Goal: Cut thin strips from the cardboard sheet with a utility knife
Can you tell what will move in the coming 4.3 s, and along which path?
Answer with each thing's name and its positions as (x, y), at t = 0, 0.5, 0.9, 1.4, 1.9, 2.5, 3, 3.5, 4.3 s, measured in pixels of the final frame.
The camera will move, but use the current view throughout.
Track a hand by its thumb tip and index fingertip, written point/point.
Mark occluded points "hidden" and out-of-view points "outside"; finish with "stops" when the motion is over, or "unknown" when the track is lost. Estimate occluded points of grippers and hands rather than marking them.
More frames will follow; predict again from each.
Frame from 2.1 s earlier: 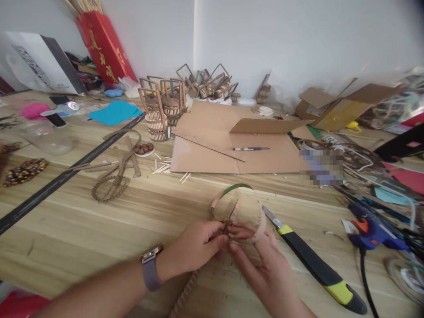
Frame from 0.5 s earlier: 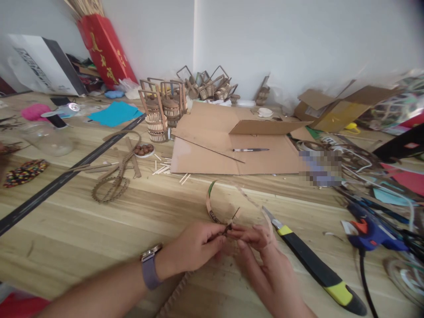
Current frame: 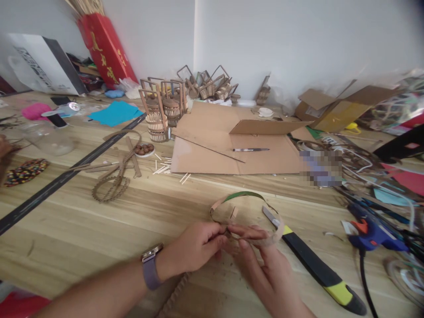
left hand: (230, 237)/(228, 249) (231, 238)/(228, 252) (230, 240)/(222, 254) (233, 246)/(221, 258) (235, 251)/(235, 262) (236, 249)/(232, 249) (230, 246)/(225, 258) (232, 247)/(227, 257) (225, 242)/(230, 256)
right hand: (242, 242)/(236, 236) (242, 241)/(237, 237) (234, 242)/(232, 241) (236, 245)/(231, 242) (240, 244)/(238, 249) (241, 243)/(237, 245) (239, 244)/(235, 246) (243, 240)/(240, 244) (239, 246)/(238, 249)

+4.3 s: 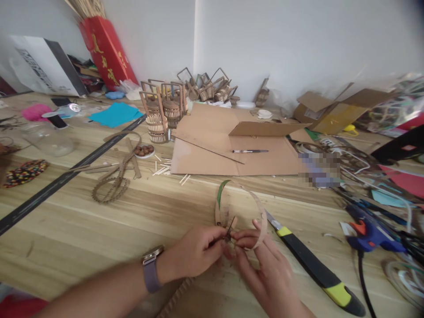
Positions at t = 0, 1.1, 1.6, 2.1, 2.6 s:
left hand: (224, 243)/(230, 257) (227, 241)/(230, 256) (227, 239)/(230, 251) (228, 239)/(233, 248) (226, 238)/(231, 253)
right hand: (238, 247)/(237, 250) (249, 246)/(244, 248) (246, 250)/(241, 249) (246, 250)/(241, 247) (255, 240)/(247, 244)

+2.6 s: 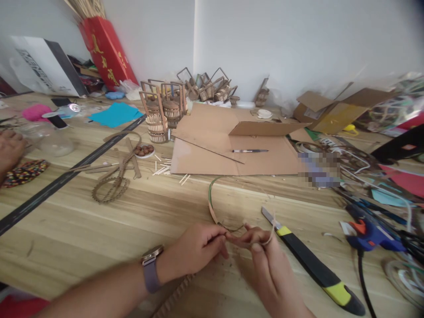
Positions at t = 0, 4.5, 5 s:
partly braided plant-fibre strip: (227, 233) hidden (110, 175)
right hand: (254, 239)/(246, 243) outside unknown

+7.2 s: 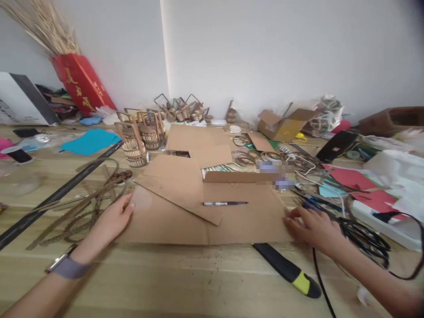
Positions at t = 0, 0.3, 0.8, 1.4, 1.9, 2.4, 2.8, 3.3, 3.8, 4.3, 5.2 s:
large brown cardboard sheet: (204, 206) (205, 205) (205, 205) (205, 205) (206, 204) (194, 206) (199, 203) stops
clear plastic ruler: (178, 200) (178, 204) (176, 203) (178, 205) (195, 219) (197, 222) (214, 225) (222, 228) (226, 224) (228, 227) (229, 224)
black and yellow utility knife: (281, 264) (281, 264) (281, 264) (257, 304) (257, 307) stops
black pen: (225, 203) (235, 194) (235, 194) (235, 194) (235, 195) (223, 198) stops
left hand: (131, 204)/(132, 196) (167, 208)/(171, 196) (184, 209)/(186, 204) (193, 212)/(191, 206) (216, 225)/(213, 219) (220, 230)/(219, 225) (232, 240)/(232, 229) (196, 237)/(204, 228) (202, 229)/(210, 225) stops
right hand: (285, 216)/(288, 217) (249, 213)/(243, 206) (249, 209)/(252, 207) outside/(264, 304) (296, 221)/(290, 216) (283, 228)/(274, 222) (272, 234)/(261, 222) (282, 237)/(268, 224) (284, 233)/(271, 221) (287, 236)/(271, 223) (286, 236)/(271, 218)

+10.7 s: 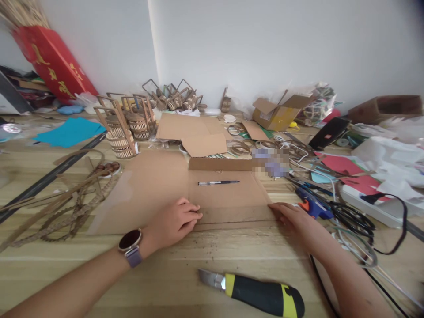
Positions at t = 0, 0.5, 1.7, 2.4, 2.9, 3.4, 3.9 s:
left hand: (196, 219)/(205, 218) (191, 224)/(201, 220) (190, 224)/(198, 224) (189, 220)/(198, 220) (188, 225)/(198, 221) (189, 223)/(197, 223) (202, 212)/(223, 216)

